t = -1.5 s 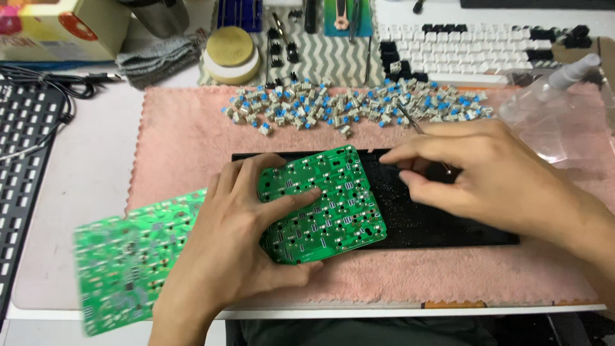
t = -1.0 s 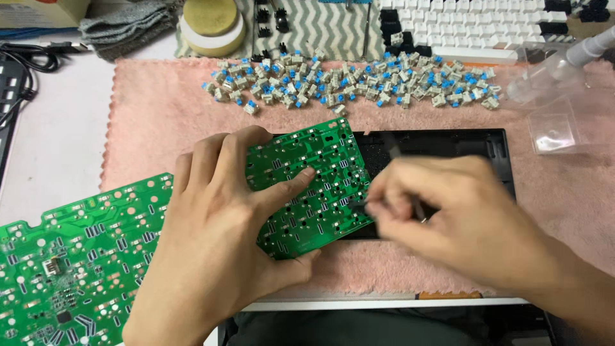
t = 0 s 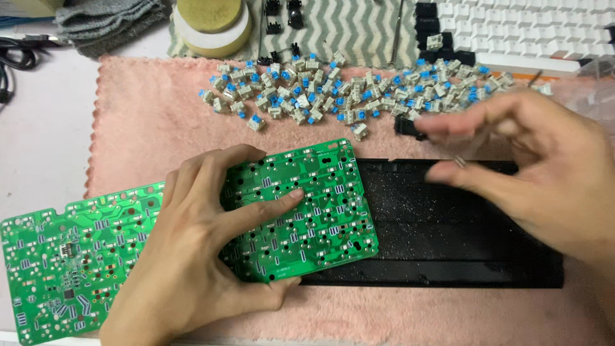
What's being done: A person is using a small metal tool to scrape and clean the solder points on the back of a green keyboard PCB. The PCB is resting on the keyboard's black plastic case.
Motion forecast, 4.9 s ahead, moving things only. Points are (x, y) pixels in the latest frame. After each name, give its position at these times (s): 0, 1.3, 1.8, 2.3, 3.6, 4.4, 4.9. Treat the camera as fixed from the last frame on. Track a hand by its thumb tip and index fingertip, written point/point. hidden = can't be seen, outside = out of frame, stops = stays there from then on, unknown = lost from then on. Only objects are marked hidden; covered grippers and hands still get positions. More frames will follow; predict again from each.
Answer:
green keyboard PCB: (192, 242) (225, 216) (235, 212) (229, 216) (236, 215) (226, 221) (224, 222)
small metal screwdriver: (498, 117) (446, 275) (414, 285) (412, 281) (424, 301) (420, 296) (427, 302)
left hand: (302, 287)/(307, 198) (358, 244)/(351, 185) (361, 242)/(352, 182) (353, 239)/(349, 181) (355, 239)/(352, 185) (361, 255)/(352, 188) (361, 256)/(352, 189)
right hand: (430, 175)/(452, 131) (406, 269)/(427, 257) (381, 263)/(410, 277) (379, 260)/(410, 272) (382, 278)/(400, 304) (381, 267)/(398, 292) (385, 274)/(405, 305)

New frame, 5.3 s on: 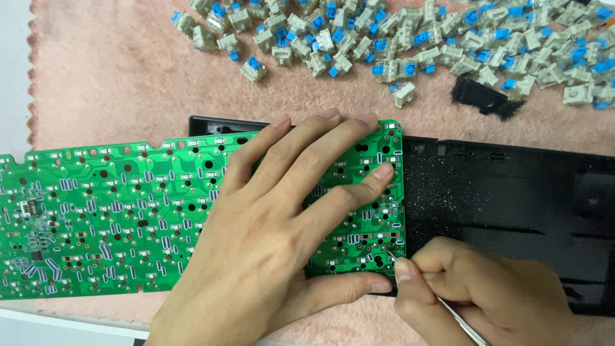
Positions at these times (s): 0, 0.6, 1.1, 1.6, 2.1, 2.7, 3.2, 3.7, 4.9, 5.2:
green keyboard PCB: (197, 213) (196, 222) (180, 241) (182, 239) (195, 235) (194, 236) (195, 234) (197, 235) (204, 234) (206, 230)
small metal screwdriver: (450, 309) (579, 297) (511, 326) (455, 327) (454, 319) (457, 317) (454, 316) (461, 321) (478, 320) (473, 316)
left hand: (398, 281)/(387, 179) (406, 322)/(398, 178) (389, 294)/(396, 183) (388, 286)/(392, 186) (388, 281)/(394, 188) (384, 286)/(391, 192) (386, 285)/(393, 191) (389, 286)/(393, 193) (395, 286)/(395, 190) (396, 282)/(395, 186)
right hand: (401, 272)/(419, 305) (516, 245)/(595, 291) (445, 271)/(458, 311) (401, 270)/(424, 314) (406, 277)/(427, 307) (409, 280)/(427, 310) (406, 279)/(441, 317) (411, 282)/(432, 310) (426, 281)/(449, 309) (428, 277)/(467, 312)

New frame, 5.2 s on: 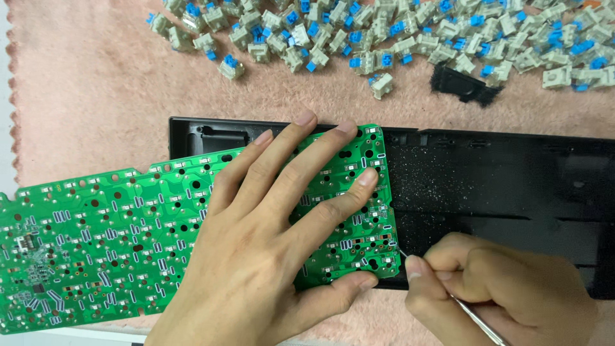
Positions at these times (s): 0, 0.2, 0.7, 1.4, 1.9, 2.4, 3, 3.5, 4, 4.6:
small metal screwdriver: (463, 307) (466, 303) (459, 304) (454, 304) (443, 314) (445, 313) (472, 313) (474, 309) (477, 305) (478, 302)
right hand: (418, 270)/(457, 303) (416, 269)/(433, 297) (416, 272)/(437, 295) (413, 257)/(465, 307) (408, 272)/(436, 311) (415, 270)/(451, 315) (413, 272)/(466, 314) (412, 274)/(465, 314) (405, 272)/(463, 308) (408, 260)/(447, 303)

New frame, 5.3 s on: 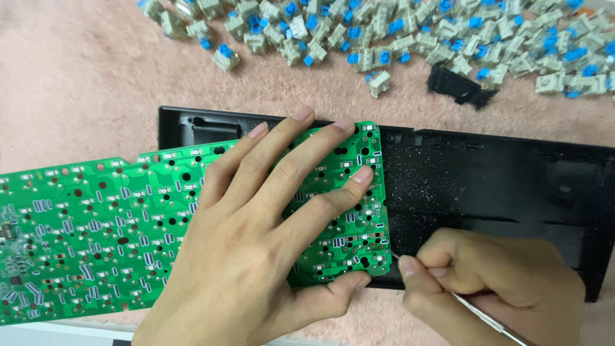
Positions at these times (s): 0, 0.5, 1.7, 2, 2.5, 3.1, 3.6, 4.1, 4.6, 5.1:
green keyboard PCB: (173, 225) (126, 264) (118, 340) (81, 324) (80, 318) (96, 315) (132, 291) (173, 248) (214, 204) (219, 196)
small metal screwdriver: (466, 304) outside outside (486, 341) outside (573, 197) outside (542, 301) (519, 288) (493, 252)
small black brush head: (460, 87) (460, 87) (484, 169) (382, 284) (383, 274) (452, 127) (470, 82) stops
left hand: (373, 272)/(367, 183) (378, 300)/(382, 178) (309, 337)/(330, 233) (295, 320)/(319, 222) (290, 318)/(318, 218) (299, 322)/(334, 228) (322, 323)/(345, 222) (339, 308)/(357, 175) (387, 258)/(377, 151) (384, 262)/(377, 173)
right hand: (394, 263)/(464, 310) outside/(560, 163) (513, 199)/outside (421, 322)/outside (413, 331)/outside (503, 155)/(554, 220) outside/(614, 229) (478, 270)/(503, 270) (444, 266)/(485, 271) (443, 257)/(463, 249)

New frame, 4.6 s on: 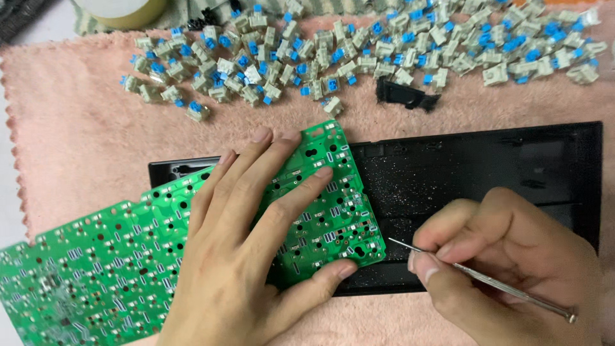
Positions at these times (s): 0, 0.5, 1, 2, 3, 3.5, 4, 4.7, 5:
green keyboard PCB: (190, 248) (194, 240) (188, 245) (168, 254) (184, 247) (185, 245) (189, 247) stops
small metal screwdriver: (482, 278) (461, 245) (485, 232) (467, 249) (462, 256) (457, 258) (460, 253) (459, 257) (453, 259)
left hand: (353, 269)/(327, 175) (350, 273)/(332, 194) (349, 274)/(332, 196) (343, 277)/(325, 195) (348, 273)/(329, 198) (346, 271)/(330, 198) (350, 271)/(331, 198) stops
right hand: (417, 266)/(450, 266) (418, 256)/(433, 246) (465, 239)/(494, 234) (465, 242)/(474, 239) (464, 239)/(463, 253) (455, 244)/(457, 249) (460, 238)/(470, 252) (457, 242)/(470, 243) (446, 243)/(451, 258)

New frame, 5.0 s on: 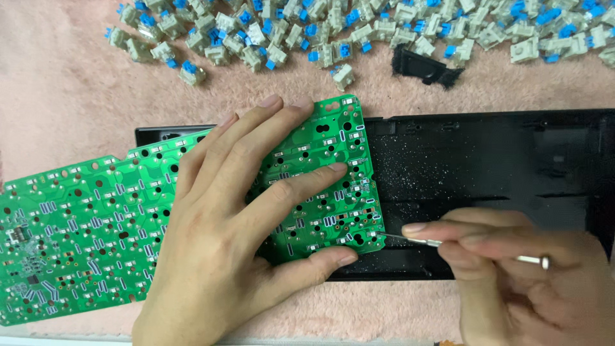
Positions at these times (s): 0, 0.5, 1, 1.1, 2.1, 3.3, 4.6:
green keyboard PCB: (179, 215) (182, 215) (182, 215) (183, 214) (143, 223) (131, 230) (135, 234)
small metal screwdriver: (464, 248) (468, 249) (471, 248) (466, 250) (460, 248) (493, 239) (495, 307)
left hand: (355, 253)/(342, 172) (356, 251)/(341, 175) (356, 254)/(342, 175) (355, 253)/(342, 174) (345, 256)/(328, 171) (346, 261)/(331, 173) (348, 275)/(336, 184)
right hand: (457, 231)/(462, 247) (463, 227)/(466, 241) (465, 231)/(484, 239) (463, 232)/(479, 240) (459, 234)/(483, 240) (494, 225)/(485, 228) (426, 262)/(489, 299)

